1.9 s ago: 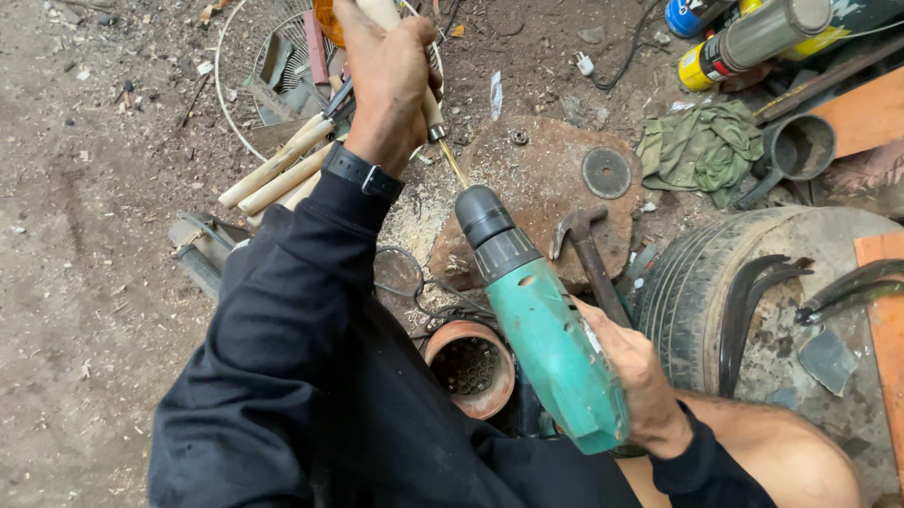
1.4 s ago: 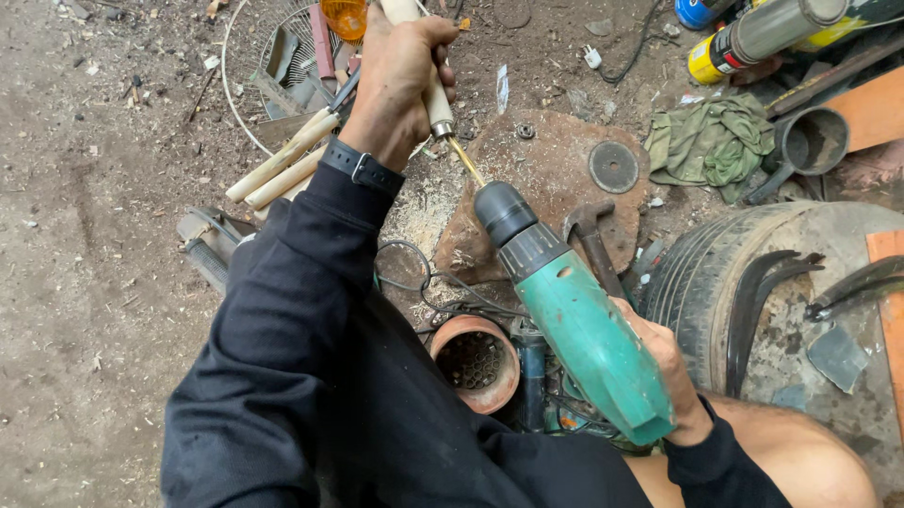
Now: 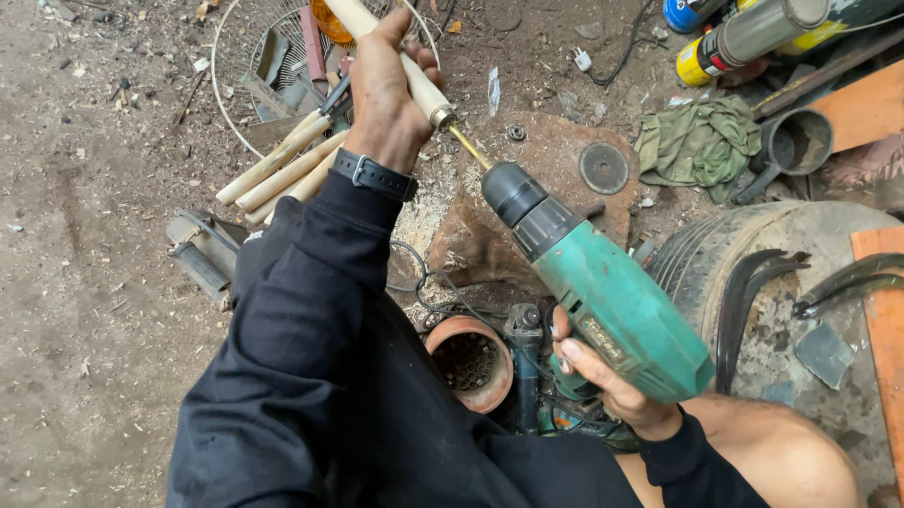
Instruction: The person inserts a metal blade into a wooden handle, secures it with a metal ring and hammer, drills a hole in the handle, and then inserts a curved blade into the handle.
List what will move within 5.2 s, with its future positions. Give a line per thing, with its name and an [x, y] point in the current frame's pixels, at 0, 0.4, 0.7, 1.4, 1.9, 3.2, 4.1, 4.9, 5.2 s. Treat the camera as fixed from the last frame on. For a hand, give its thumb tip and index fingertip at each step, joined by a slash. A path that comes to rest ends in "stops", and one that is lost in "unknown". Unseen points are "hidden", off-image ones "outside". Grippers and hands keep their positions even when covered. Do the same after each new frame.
left hand: [400, 1]/[406, 29] [401, 16]/[393, 28] [404, 19]/[374, 25] [426, 24]/[414, 33] [424, 31]/[402, 35] [434, 32]/[409, 23] [361, 2]/[375, 19] [368, 9]/[386, 28] [372, 13]/[393, 34]
right hand: [571, 346]/[571, 289] [547, 347]/[547, 314] [554, 359]/[546, 340] [571, 359]/[559, 344] [566, 359]/[546, 348] [567, 369]/[566, 331] [583, 374]/[591, 306] [574, 391]/[577, 367] [578, 385]/[562, 377]

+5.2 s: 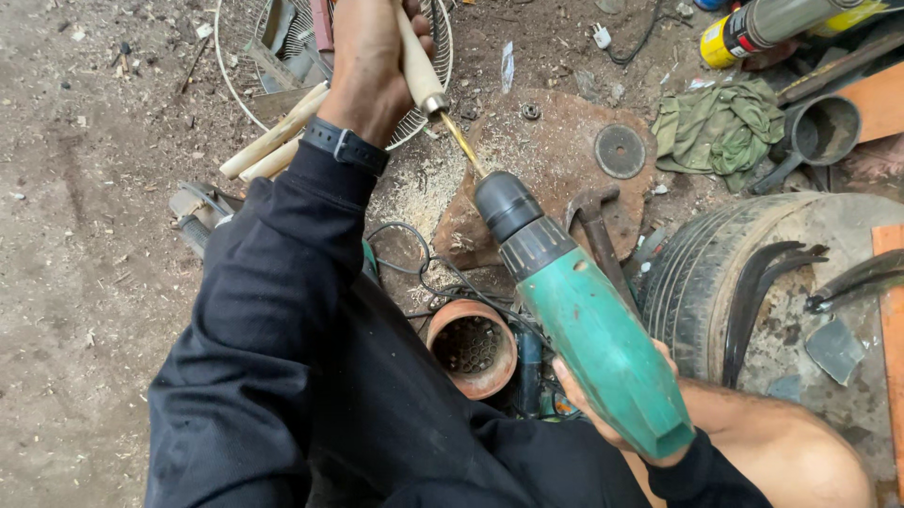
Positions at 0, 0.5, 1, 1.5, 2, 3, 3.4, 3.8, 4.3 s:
left hand: outside [386, 15]/[402, 26] [387, 23]/[400, 26] outside/[392, 12] outside/[371, 11] [444, 17]/[447, 36] outside [518, 76]/[526, 80] [527, 83]/[534, 79]
right hand: [577, 370]/[563, 361] [583, 354]/[591, 300] [576, 365]/[576, 327] [564, 368]/[558, 333] [555, 367]/[540, 345] [487, 365]/[502, 285] [443, 335]/[431, 281] [425, 307]/[425, 280] [416, 300]/[411, 282]

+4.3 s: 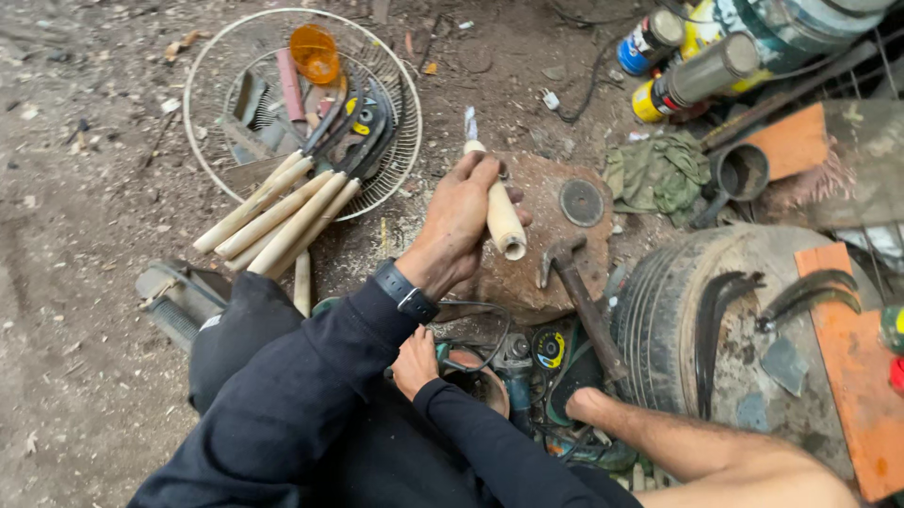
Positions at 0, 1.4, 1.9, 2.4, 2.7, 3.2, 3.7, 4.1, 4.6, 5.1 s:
left hand: [492, 162]/[495, 155] [556, 250]/[577, 240] [575, 252]/[569, 237] [562, 260]/[557, 245] [563, 285]/[581, 263] [584, 303]/[573, 287] [592, 306]/[585, 289] [590, 292]/[589, 279] [593, 253]/[599, 219] [479, 75]/[515, 111]
right hand: [395, 358]/[389, 341] [687, 367]/[709, 362] [705, 373]/[719, 365] [796, 357]/[807, 358] [849, 321]/[857, 297] [755, 299]/[772, 292] [698, 289]/[712, 278] [696, 254]/[713, 234] [669, 208]/[639, 203] [533, 296]/[529, 279]

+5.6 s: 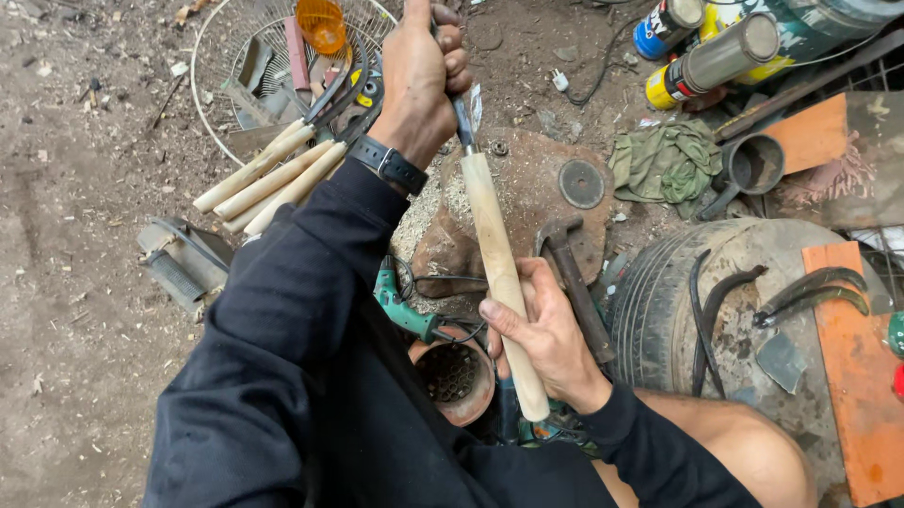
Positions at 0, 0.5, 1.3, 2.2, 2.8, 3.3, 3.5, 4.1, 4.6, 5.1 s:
left hand: outside/[444, 22] outside/[443, 17] outside/[492, 42] [568, 196]/[595, 156] [576, 218]/[607, 175] [565, 187]/[585, 143] [564, 159]/[579, 129] [553, 140]/[576, 136] [560, 152]/[575, 142] [558, 164]/[577, 149]
right hand: [490, 303]/[494, 275] [524, 280]/[482, 289] [526, 279]/[504, 271] [606, 224]/[616, 194] [626, 208]/[627, 207] [516, 253]/[529, 217] [516, 251]/[515, 237] [598, 228]/[550, 257] [602, 239]/[557, 266] [529, 265]/[525, 264]

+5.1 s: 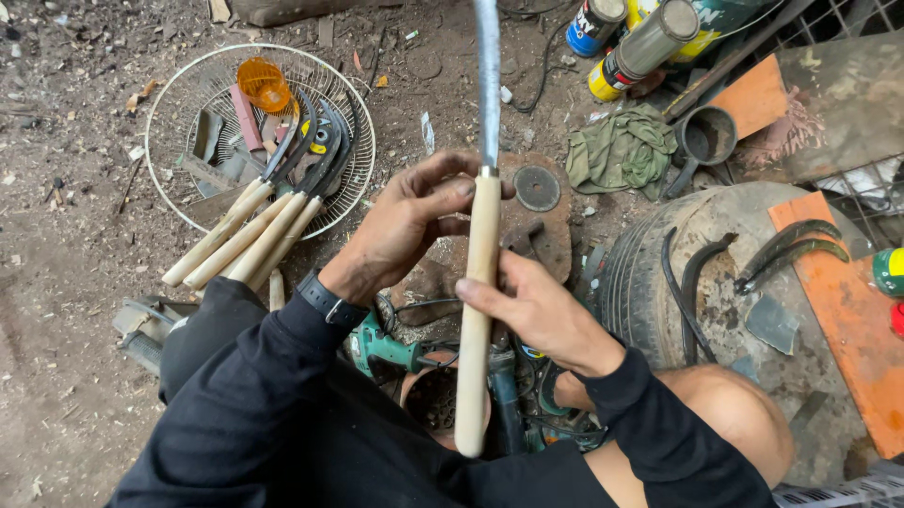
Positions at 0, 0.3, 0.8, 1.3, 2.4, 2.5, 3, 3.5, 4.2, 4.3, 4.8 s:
left hand: [468, 186]/[487, 167] [485, 205]/[500, 175] [495, 230]/[508, 188] [451, 153]/[473, 128] [463, 156]/[483, 154] [463, 157]/[484, 152] [452, 112]/[472, 116] [443, 129]/[456, 136] [505, 150]/[522, 132] [502, 160]/[516, 142] [467, 150]/[480, 146]
right hand: [462, 286]/[464, 284] [460, 280]/[469, 281] [465, 257]/[461, 247] [462, 263]/[473, 257] [444, 290]/[456, 292] [446, 293]/[457, 293] [517, 167]/[529, 187] [489, 168]/[502, 182] [496, 216]/[494, 205] [514, 211]/[495, 226] [533, 219]/[467, 229]

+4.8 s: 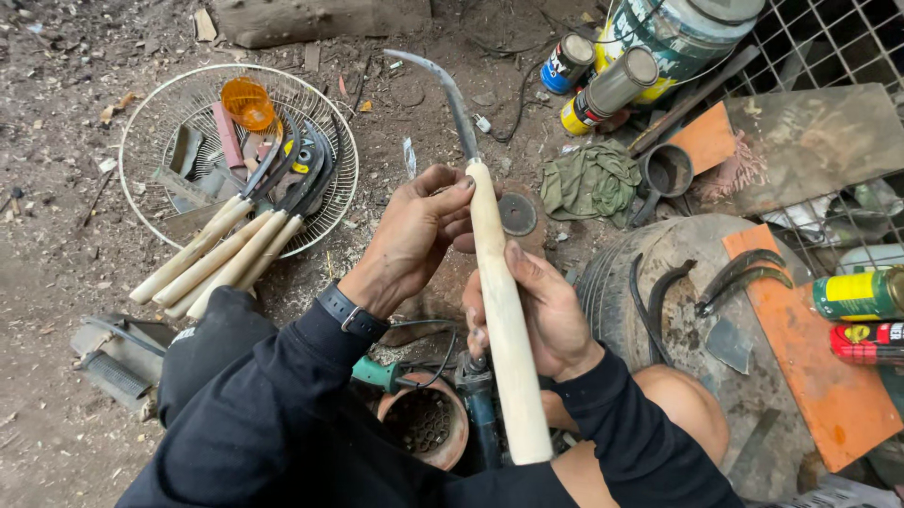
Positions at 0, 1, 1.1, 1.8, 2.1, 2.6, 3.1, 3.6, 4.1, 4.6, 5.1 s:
left hand: [465, 177]/[474, 174] [297, 84]/[343, 112] [294, 85]/[343, 113] [436, 159]/[447, 176] [436, 160]/[449, 178] [418, 159]/[445, 184] [454, 200]/[460, 193] [432, 159]/[449, 186] [420, 157]/[442, 190] [369, 124]/[410, 156] [344, 99]/[380, 129]
right hand: [524, 239]/[463, 246] [440, 301]/[433, 326] [438, 303]/[436, 326] [451, 304]/[459, 291] [449, 305]/[454, 286] [459, 295]/[450, 278] [459, 278]/[463, 261] [438, 304]/[461, 267] [427, 301]/[441, 293] [433, 309]/[442, 308] [417, 321]/[437, 307]

